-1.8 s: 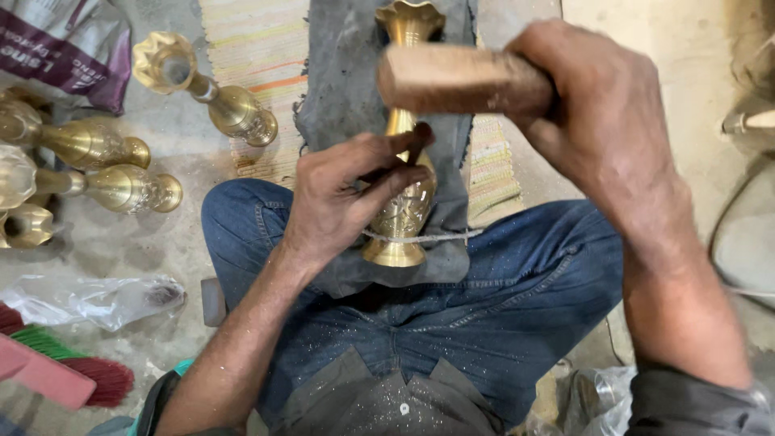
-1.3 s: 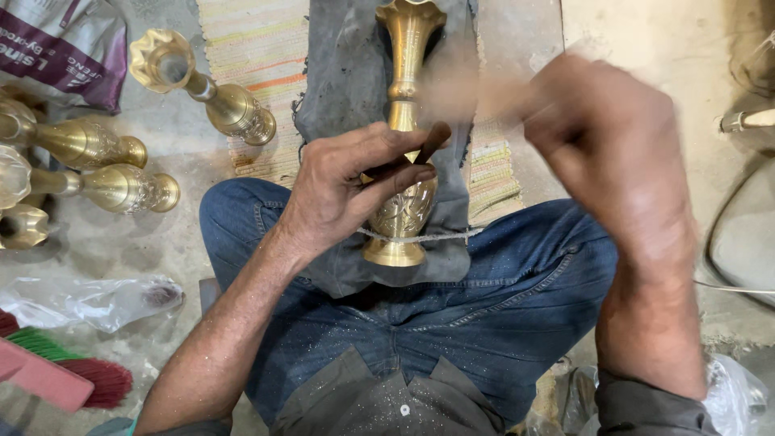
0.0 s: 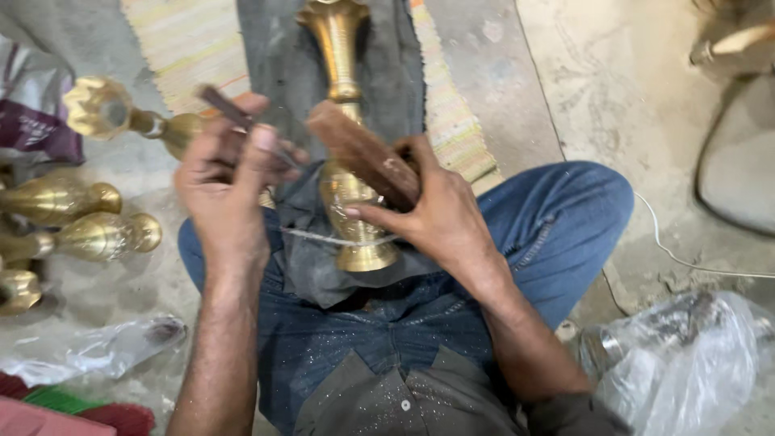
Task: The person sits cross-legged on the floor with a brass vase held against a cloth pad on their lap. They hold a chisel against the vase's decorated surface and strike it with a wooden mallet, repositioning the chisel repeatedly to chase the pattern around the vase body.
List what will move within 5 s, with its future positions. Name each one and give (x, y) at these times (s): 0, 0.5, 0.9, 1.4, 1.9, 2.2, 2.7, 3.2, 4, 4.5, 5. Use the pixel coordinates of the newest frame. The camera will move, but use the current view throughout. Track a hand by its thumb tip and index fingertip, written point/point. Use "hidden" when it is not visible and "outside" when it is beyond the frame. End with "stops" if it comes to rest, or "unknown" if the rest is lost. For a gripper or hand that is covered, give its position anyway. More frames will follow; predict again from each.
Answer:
small metal chisel: (248, 125) (377, 129) (396, 135) (394, 129) (400, 133) (397, 132) (394, 127) (391, 132) (388, 130) (382, 126) (384, 125)
wooden block mallet: (367, 157) (421, 54) (419, 64) (493, 29) (439, 85) (467, 51) (455, 75) (487, 39) (438, 91) (503, 35) (520, 34)
left hand: (264, 132)/(258, 105) (380, 163)/(379, 117) (396, 168)/(398, 124) (397, 167)/(398, 126) (398, 171)/(401, 129) (393, 172)/(394, 135) (394, 165)/(398, 125) (390, 170)/(394, 131) (385, 166)/(387, 128) (381, 160)/(386, 120) (383, 158)/(390, 117)
right hand: (354, 209)/(397, 155) (416, 119)/(449, 93) (433, 94)/(437, 47) (451, 89)/(470, 78) (443, 98)/(461, 77) (447, 103)/(462, 88) (451, 98)/(472, 92) (449, 105)/(479, 96) (453, 103)/(467, 83) (455, 83)/(478, 81) (455, 79)/(475, 88)

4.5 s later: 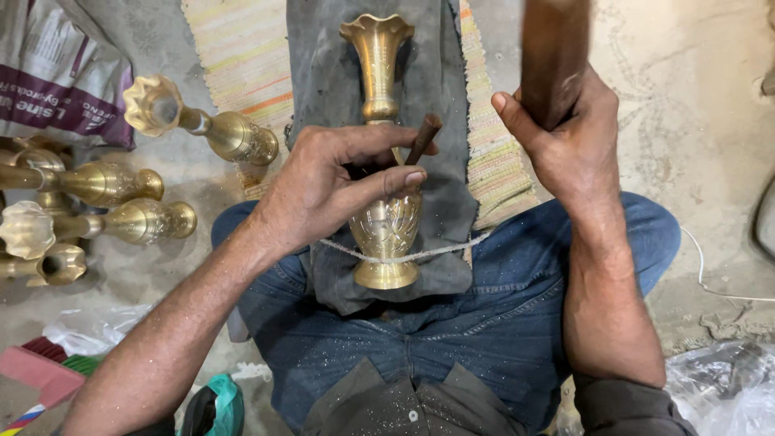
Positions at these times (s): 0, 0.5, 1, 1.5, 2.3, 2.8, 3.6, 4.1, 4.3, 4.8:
small metal chisel: (419, 145) (421, 145) (421, 147) (420, 144) (415, 144) (400, 129) (400, 132) stops
wooden block mallet: (555, 58) (573, 59) (482, 104) (523, 75) (479, 105) (485, 65) (483, 23) (451, 78) (487, 33) (441, 84)
left hand: (414, 180)/(423, 139) (416, 178)/(428, 136) (416, 179)/(428, 138) (412, 175)/(427, 139) (409, 172)/(431, 140) (396, 153)/(415, 117) (402, 166)/(410, 129) (398, 168)/(403, 123) (398, 169)/(404, 129) (398, 168)/(404, 134)
right hand: (498, 104)/(522, 103) (499, 100)/(519, 111) (494, 118)/(514, 112) (497, 122)/(509, 116) (485, 120)/(511, 98) (493, 97)/(520, 74) (472, 77)/(496, 64) (461, 100)/(483, 77) (456, 96)/(480, 70) (467, 103)/(483, 70)

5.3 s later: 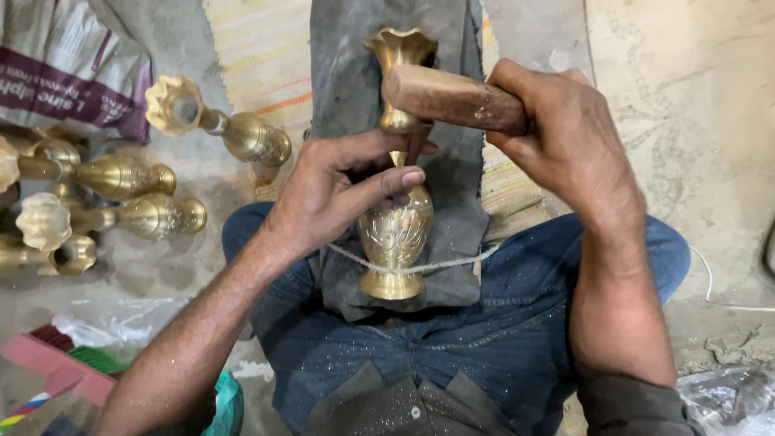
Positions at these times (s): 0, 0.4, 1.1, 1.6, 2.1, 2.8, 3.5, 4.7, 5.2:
small metal chisel: (415, 148) (414, 148) (414, 147) (414, 146) (411, 147) (389, 136) (391, 136) stops
wooden block mallet: (460, 99) (479, 62) (463, 95) (518, 61) (467, 98) (429, 47) (435, 73) (471, 33) (458, 40)
left hand: (414, 178)/(426, 143) (413, 179)/(426, 147) (408, 176)/(424, 138) (406, 174)/(426, 141) (405, 173)/(424, 142) (401, 158)/(404, 123) (400, 160)/(403, 125) (405, 160)/(415, 129) (403, 161)/(414, 129)
right hand: (482, 112)/(501, 102) (481, 115)/(506, 90) (477, 116)/(506, 89) (479, 109)/(508, 104) (488, 115)/(516, 98) (466, 64)/(465, 24) (456, 92)/(483, 66) (464, 97)/(483, 71) (473, 90)/(496, 77)

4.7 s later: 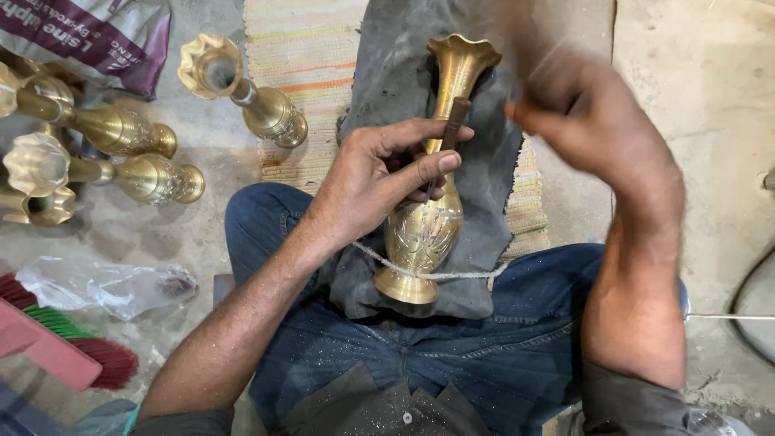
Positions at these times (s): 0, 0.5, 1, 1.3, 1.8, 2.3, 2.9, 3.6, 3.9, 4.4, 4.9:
small metal chisel: (448, 140) (447, 139) (448, 140) (449, 140) (449, 141) (447, 145) (343, 213) (378, 224) (383, 250) (423, 241) (431, 236)
wooden block mallet: (533, 55) (516, 59) (517, 65) (506, 93) (557, 63) (500, 97) (480, 184) (458, 198) (462, 197) (489, 214) (548, 205)
left hand: (452, 167)/(464, 138) (452, 168)/(463, 138) (450, 167)/(464, 137) (450, 166)/(467, 138) (445, 167)/(464, 140) (445, 167)/(465, 136) (355, 219)/(358, 198) (381, 244)/(376, 221) (392, 258)/(385, 238) (430, 256)/(427, 230) (433, 255)/(430, 236)
right hand: (512, 115)/(535, 94) (521, 110)/(545, 102) (517, 116)/(537, 108) (519, 118)/(550, 109) (510, 120)/(536, 115) (519, 116)/(544, 108) (443, 223)/(479, 195) (436, 236)/(465, 195) (444, 237)/(475, 188) (527, 229)/(543, 194) (572, 238)/(588, 226)

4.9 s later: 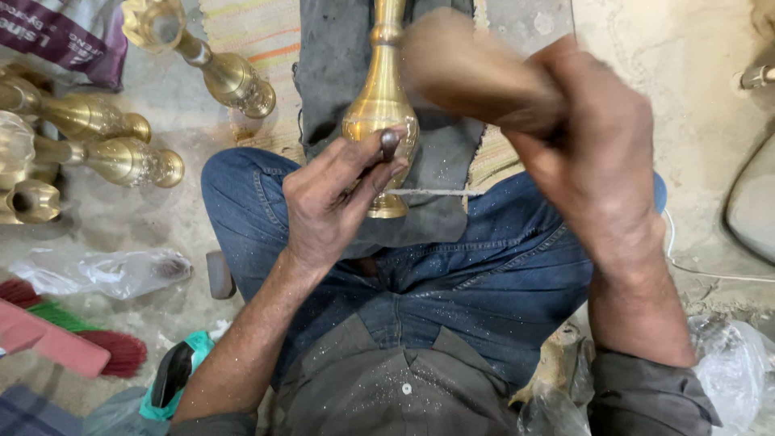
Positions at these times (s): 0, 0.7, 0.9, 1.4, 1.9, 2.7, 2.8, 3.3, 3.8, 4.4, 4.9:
small metal chisel: (387, 145) (394, 142) (393, 149) (398, 143) (392, 159) (396, 161) (389, 158) (392, 155) (394, 152) (390, 160) hidden
wooden block mallet: (490, 82) (500, 97) (481, 114) (476, 103) (476, 122) (645, 57) (576, 66) (465, 117) (477, 104) (470, 120) (472, 124)
right hand: (521, 117)/(529, 91) (514, 120)/(527, 90) (506, 132)/(522, 90) (509, 133)/(531, 102) (515, 128)/(532, 98) (532, 79)/(550, 89) (524, 103)/(536, 90) (514, 116)/(524, 91) (510, 110)/(523, 100) (514, 117)/(519, 94) (496, 131)/(508, 97)

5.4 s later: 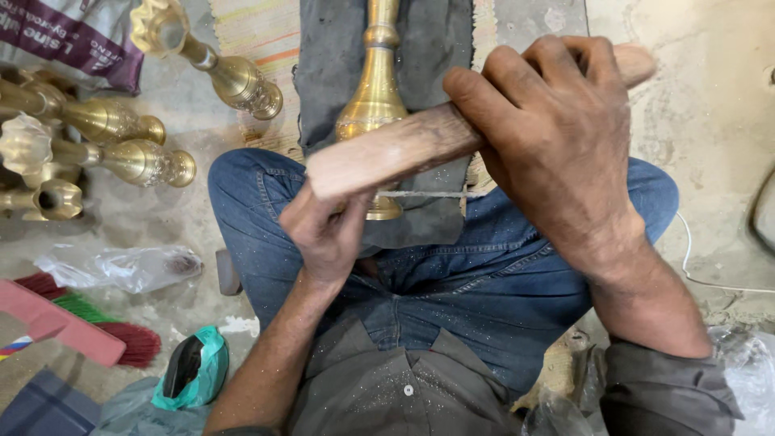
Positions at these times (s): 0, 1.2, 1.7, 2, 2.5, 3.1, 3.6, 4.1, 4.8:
engraved brass vase: (377, 101) (377, 101) (377, 101) (377, 101) (377, 101) (377, 101) (374, 110) (374, 116) (374, 108)
small metal chisel: hidden hidden hidden hidden hidden hidden (300, 101) (312, 107) (393, 158)
wooden block mallet: (448, 131) (449, 143) (444, 142) (447, 148) (454, 145) (434, 133) (408, 103) (406, 101) (503, 135)
left hand: (373, 182)/(356, 168) (373, 182)/(358, 166) (375, 185)/(362, 170) (374, 187)/(365, 175) (377, 187)/(366, 175) (381, 173)/(372, 148) (294, 108)/(303, 74) (326, 120)/(325, 92) (393, 185)/(389, 151)
right hand: (481, 104)/(473, 88) (483, 116)/(492, 92) (492, 115)/(497, 102) (489, 124)/(493, 108) (497, 125)/(498, 106) (463, 127)/(474, 106) (387, 157)/(424, 120) (397, 138)/(444, 105) (502, 141)/(510, 111)

